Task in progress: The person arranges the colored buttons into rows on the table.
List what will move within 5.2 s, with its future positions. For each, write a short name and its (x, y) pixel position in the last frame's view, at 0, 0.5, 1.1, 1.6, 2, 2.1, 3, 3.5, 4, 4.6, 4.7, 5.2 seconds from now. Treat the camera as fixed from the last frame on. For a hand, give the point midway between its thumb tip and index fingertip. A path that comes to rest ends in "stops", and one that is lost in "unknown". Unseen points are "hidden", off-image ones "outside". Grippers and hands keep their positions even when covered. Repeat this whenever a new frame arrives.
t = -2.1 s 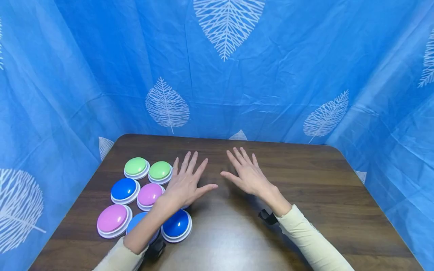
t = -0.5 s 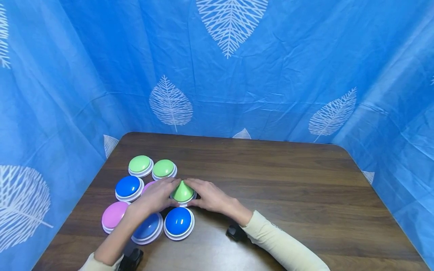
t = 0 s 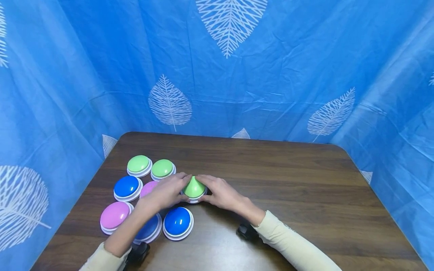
green button with white base: (194, 189) (215, 189) stops
dark blue button with white base: (178, 223) (178, 223) (178, 223) (178, 223) (178, 223) (178, 223) (178, 223) (178, 223) (178, 223) (184, 211) (188, 208) (212, 193)
left hand: (193, 189) (213, 189) (215, 187) unknown
right hand: (197, 189) (218, 189) (220, 188) (220, 189) (219, 190) (218, 189) (190, 218) (186, 222) (183, 221) (189, 211) (193, 208) (218, 193)

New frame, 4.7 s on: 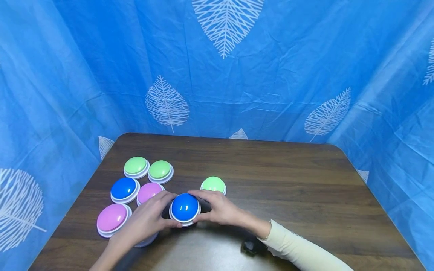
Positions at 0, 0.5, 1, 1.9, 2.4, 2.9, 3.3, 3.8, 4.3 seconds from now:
dark blue button with white base: (185, 209) (209, 193) (234, 188) (243, 189) stops
left hand: (182, 212) (206, 196) (231, 191) (241, 191) (240, 192) (238, 192) (238, 192) (234, 188) (217, 190)
right hand: (190, 208) (215, 193) (241, 189) (249, 190) (247, 189) (246, 189) (245, 190) (242, 187) (222, 185)

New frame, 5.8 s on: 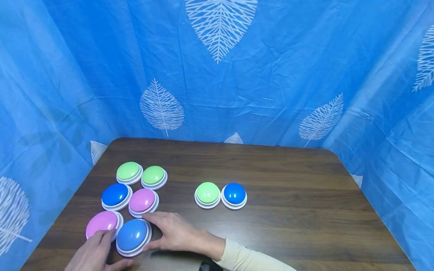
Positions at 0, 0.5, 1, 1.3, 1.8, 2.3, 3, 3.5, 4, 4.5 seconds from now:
light blue button with white base: (134, 237) (134, 237) (133, 238) (133, 237) (135, 238) (146, 228) (187, 209) (215, 200) (241, 198) (259, 196)
right hand: (142, 234) (139, 238) (138, 237) (137, 236) (139, 236) (151, 227) (193, 208) (222, 201) (249, 200) (266, 199)

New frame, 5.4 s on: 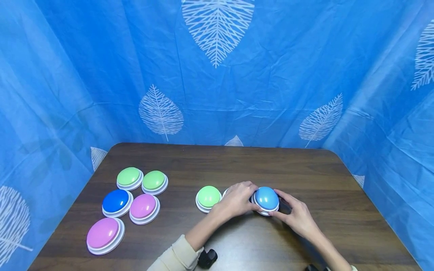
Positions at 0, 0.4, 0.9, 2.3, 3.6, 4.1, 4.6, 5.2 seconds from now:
light blue button with white base: (266, 200) (263, 199) (263, 199) (256, 200) stops
left hand: (262, 201) (259, 201) (258, 202) (253, 200) (158, 180) (152, 182) stops
right hand: (274, 202) (271, 201) (270, 201) (263, 202) (181, 182) (163, 181) (159, 183) (157, 182)

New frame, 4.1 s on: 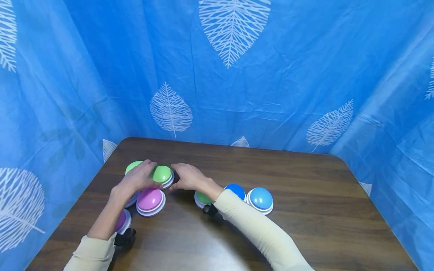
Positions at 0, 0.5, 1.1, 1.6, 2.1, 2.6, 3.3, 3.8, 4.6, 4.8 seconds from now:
green button with white base: (162, 176) (162, 175) (162, 175) (168, 173) (191, 174) (224, 178) (271, 191) (298, 206) (293, 211) (290, 211)
left hand: (161, 178) (158, 176) (160, 177) (168, 174) (190, 177) (223, 180) (272, 193) (298, 208) (292, 214) (289, 215)
right hand: (171, 177) (167, 179) (164, 178) (171, 175) (195, 176) (230, 180) (278, 193) (304, 207) (298, 214) (296, 213)

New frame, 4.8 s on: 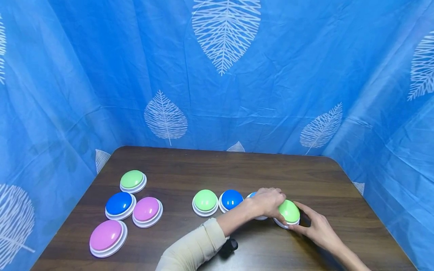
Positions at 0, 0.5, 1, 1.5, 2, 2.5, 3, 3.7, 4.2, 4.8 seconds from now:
left hand: (286, 217) (287, 216) (285, 212) (272, 197) (250, 192) (225, 197) (202, 199) (177, 201) (160, 208) (146, 221)
right hand: (293, 215) (292, 215) (293, 212) (285, 199) (265, 190) (246, 194) (229, 197) (205, 200) (188, 204) (166, 214)

